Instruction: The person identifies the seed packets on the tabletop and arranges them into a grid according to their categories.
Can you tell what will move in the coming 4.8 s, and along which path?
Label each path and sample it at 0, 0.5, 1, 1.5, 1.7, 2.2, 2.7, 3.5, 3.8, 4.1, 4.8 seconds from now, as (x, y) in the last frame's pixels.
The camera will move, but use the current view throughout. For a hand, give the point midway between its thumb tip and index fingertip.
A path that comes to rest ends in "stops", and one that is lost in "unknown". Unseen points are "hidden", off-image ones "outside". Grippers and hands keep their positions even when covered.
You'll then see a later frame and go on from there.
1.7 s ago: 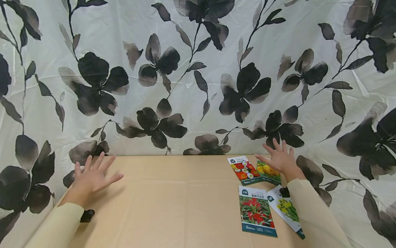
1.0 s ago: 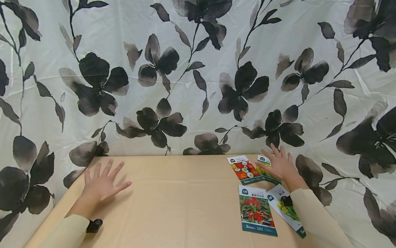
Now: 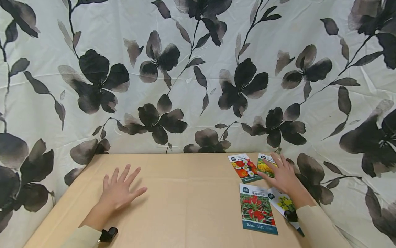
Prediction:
seed packet with red lily-like flowers: (257, 208) (257, 208) (257, 208) (257, 208) (257, 208) (257, 208) (257, 208) (257, 208) (257, 208) (257, 208) (256, 200)
left hand: (141, 179) (154, 181) (170, 182) unknown
right hand: (262, 167) (263, 170) (263, 169) (265, 173) (267, 174) (269, 177) (271, 182) (273, 189) (272, 190) stops

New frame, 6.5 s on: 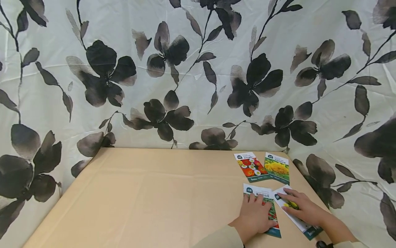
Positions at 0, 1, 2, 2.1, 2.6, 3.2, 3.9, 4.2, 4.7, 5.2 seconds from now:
seed packet with red lily-like flowers: (260, 209) (259, 210) (254, 209) (253, 209) (252, 209) (246, 210) (240, 210) (236, 210) (231, 209) (224, 208)
left hand: (276, 217) (275, 218) (271, 219) (269, 219) (269, 217) (263, 218) (256, 218) (253, 218) (247, 216) (240, 215)

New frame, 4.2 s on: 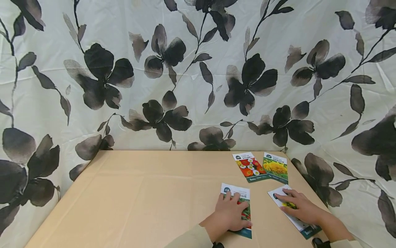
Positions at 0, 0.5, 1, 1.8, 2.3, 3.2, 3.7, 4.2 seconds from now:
seed packet with red lily-like flowers: (235, 210) (230, 209) (223, 208) (215, 207) (210, 207) (203, 206) (198, 206) (192, 206)
left hand: (252, 218) (246, 216) (239, 215) (231, 214) (226, 212) (219, 212) (213, 211) (206, 211)

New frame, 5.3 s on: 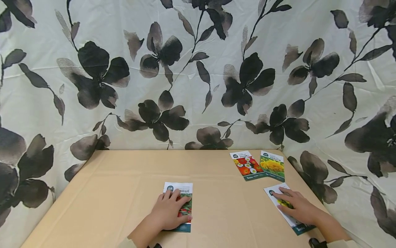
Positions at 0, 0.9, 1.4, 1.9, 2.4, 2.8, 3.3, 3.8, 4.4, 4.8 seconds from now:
seed packet with red lily-like flowers: (176, 207) (171, 208) (168, 208) stops
left hand: (191, 210) (185, 211) (182, 212) stops

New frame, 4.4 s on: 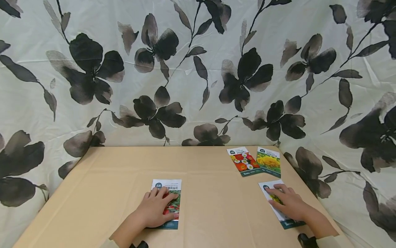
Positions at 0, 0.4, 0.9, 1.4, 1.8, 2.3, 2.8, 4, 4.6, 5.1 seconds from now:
white seed packet with yellow-green flowers: (281, 203) (280, 203) (279, 203) (277, 206) (275, 206) (272, 206) (268, 207) (259, 205) (256, 205) (253, 205)
right hand: (266, 198) (265, 198) (264, 198) (262, 201) (261, 200) (257, 201) (253, 201) (245, 200) (242, 200) (239, 201)

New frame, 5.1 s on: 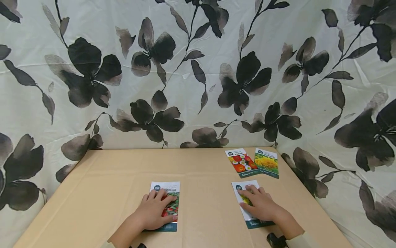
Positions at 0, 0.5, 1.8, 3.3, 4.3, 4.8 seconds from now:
white seed packet with yellow-green flowers: (251, 204) (246, 204) (237, 204) (227, 205) stops
right hand: (238, 200) (233, 201) (223, 201) (212, 202) stops

